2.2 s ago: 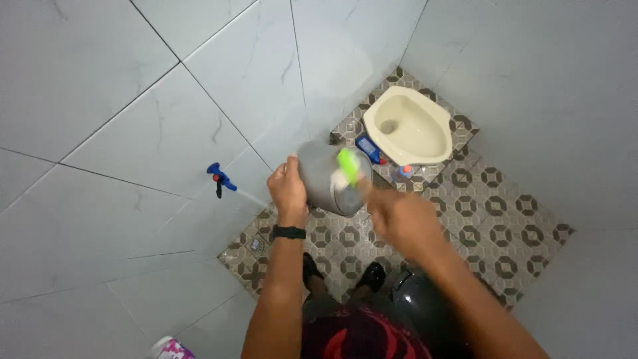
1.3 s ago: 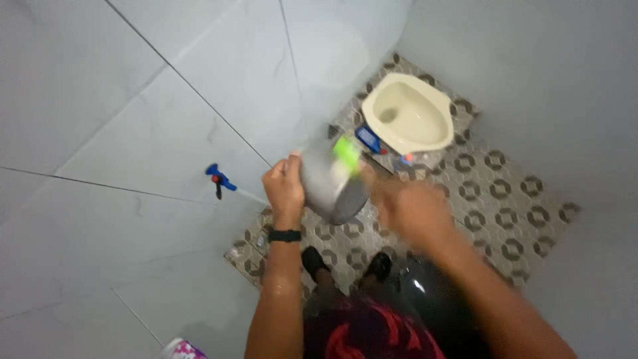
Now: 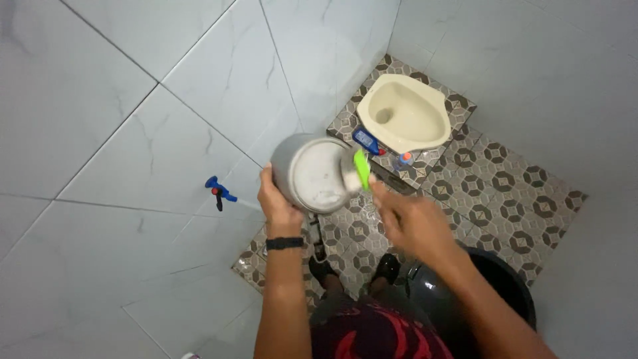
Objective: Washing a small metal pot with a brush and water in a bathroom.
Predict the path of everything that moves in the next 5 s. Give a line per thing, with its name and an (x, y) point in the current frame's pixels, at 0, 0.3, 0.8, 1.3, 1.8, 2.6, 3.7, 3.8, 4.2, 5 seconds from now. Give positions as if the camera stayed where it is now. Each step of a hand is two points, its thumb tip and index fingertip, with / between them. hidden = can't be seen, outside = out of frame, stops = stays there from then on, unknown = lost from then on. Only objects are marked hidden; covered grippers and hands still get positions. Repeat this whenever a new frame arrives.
gray pot with handle: (313, 174) (310, 170) (310, 157) (309, 158) (314, 161) (303, 166) (318, 179) (317, 179) (316, 184) (323, 194)
green scrub brush: (363, 174) (346, 202) (361, 171) (361, 173) (338, 147) (344, 184) (333, 205) (356, 170) (333, 200) (348, 179)
left hand: (265, 165)/(279, 161) (261, 166)/(280, 156) (263, 164)/(279, 159) (262, 168)/(274, 163) (272, 163)/(292, 176) (259, 171)/(277, 171) (266, 173)/(284, 170) (269, 173)/(284, 168) (269, 179)/(286, 170) (277, 189)/(292, 186)
right hand: (381, 207)/(370, 182) (371, 234)/(357, 215) (390, 205)/(371, 174) (384, 205)/(371, 181) (361, 188)/(346, 150) (369, 213)/(348, 185) (374, 227)/(346, 202) (381, 198)/(363, 177) (366, 226)/(344, 200) (373, 202)/(356, 180)

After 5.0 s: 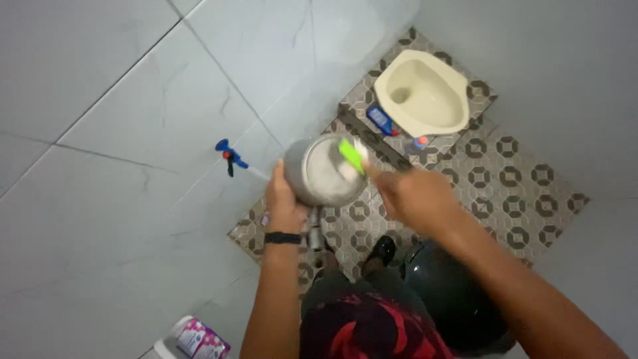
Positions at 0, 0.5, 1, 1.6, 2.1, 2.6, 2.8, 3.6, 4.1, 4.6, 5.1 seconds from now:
gray pot with handle: (323, 171) (320, 175) (325, 187) (309, 207) (309, 196) (305, 198) (306, 197) (282, 185) (278, 188) (278, 185) (282, 179)
green scrub brush: (355, 161) (317, 191) (326, 161) (351, 190) (332, 187) (335, 194) (333, 189) (325, 191) (314, 180) (317, 188) (326, 190)
left hand: (276, 161)/(291, 159) (273, 167)/(292, 160) (285, 190)/(292, 190) (281, 221)/(292, 224) (288, 209)/(297, 215) (290, 207)/(297, 207) (296, 209)/(299, 205) (309, 195)/(313, 197) (305, 199)/(311, 200) (308, 196)/(313, 197) (313, 200)/(314, 201)
right hand: (378, 188)/(363, 162) (351, 220)/(327, 193) (348, 183)/(333, 164) (362, 201)/(356, 193) (334, 199)/(332, 194) (335, 205)/(338, 199) (331, 203)/(333, 200) (314, 203)/(322, 203) (307, 196)/(311, 191) (311, 204)/(317, 200) (324, 201)/(322, 198)

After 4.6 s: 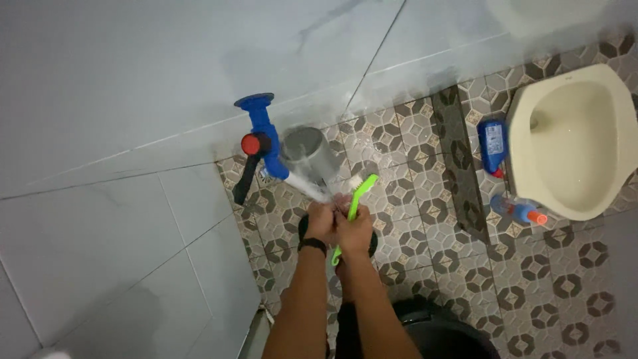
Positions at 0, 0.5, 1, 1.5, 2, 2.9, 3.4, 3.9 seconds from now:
gray pot with handle: (309, 156) (318, 147) (349, 150) (324, 187) (309, 229) (311, 231) (329, 194) (334, 172)
green scrub brush: (358, 195) (370, 215) (379, 219) (370, 210) (338, 209) (338, 217) (367, 207) (350, 188)
left hand: (339, 195)/(344, 199) (342, 200)/(342, 202) (341, 187)/(340, 191) (329, 228)/(332, 237) (313, 263)/(314, 267) (317, 265)/(317, 275) (329, 229)/(335, 243) (334, 210)/(332, 218)
right hand: (337, 212)/(348, 210) (359, 231)/(358, 221) (372, 231)/(366, 241) (363, 223)/(358, 219) (336, 216)/(331, 220) (342, 228)/(340, 243) (350, 214)/(358, 221) (340, 196)/(346, 207)

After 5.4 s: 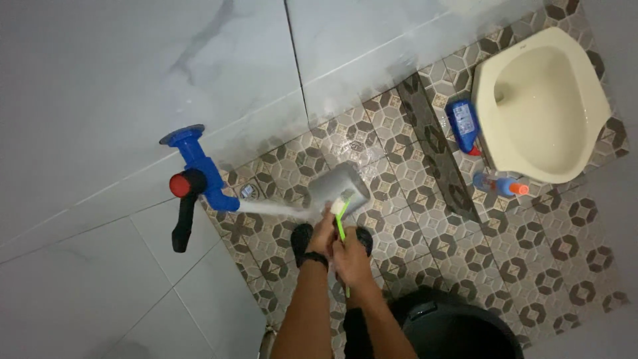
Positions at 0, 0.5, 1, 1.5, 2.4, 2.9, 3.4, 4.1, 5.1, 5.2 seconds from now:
gray pot with handle: (338, 190) (301, 183) (263, 181) (221, 236) (194, 281) (193, 259) (191, 257) (229, 187) (357, 80) (464, 150)
green scrub brush: (340, 215) (344, 209) (341, 199) (331, 195) (326, 264) (308, 282) (261, 315) outside outside outside
left hand: (328, 207)/(340, 222) (299, 194)/(315, 205) (292, 196)/(308, 197) (276, 216)/(275, 213) (238, 284)/(252, 280) (215, 294)/(252, 276) (215, 307)/(225, 277) (210, 273)/(222, 257) (261, 192)/(341, 242) (338, 201)/(390, 291)
right hand: (338, 241)/(341, 236) (318, 223)/(323, 222) (311, 221)/(321, 216) (312, 212)/(314, 207) (336, 290)/(334, 274) (329, 315)/(321, 284) (296, 348)/(278, 314) outside outside outside

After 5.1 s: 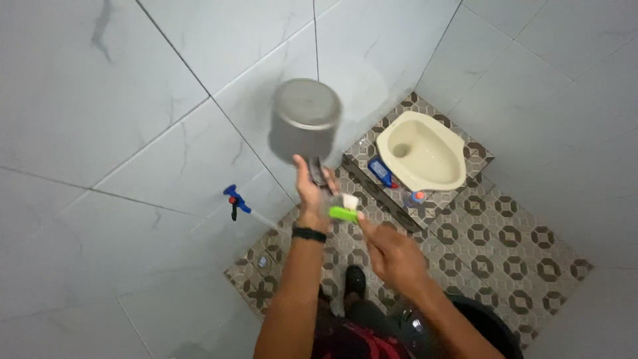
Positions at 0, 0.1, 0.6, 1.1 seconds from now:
gray pot with handle: (305, 121) (334, 126) (373, 132) (329, 129)
green scrub brush: (348, 213) (349, 210) (359, 222) (399, 198)
left hand: (292, 159)/(320, 170) (314, 156)/(339, 175) (341, 157)/(360, 177) (315, 155)/(343, 168)
right hand: (372, 242)/(359, 214) (373, 233)/(362, 208) (387, 239)/(370, 217) (408, 231)/(409, 204)

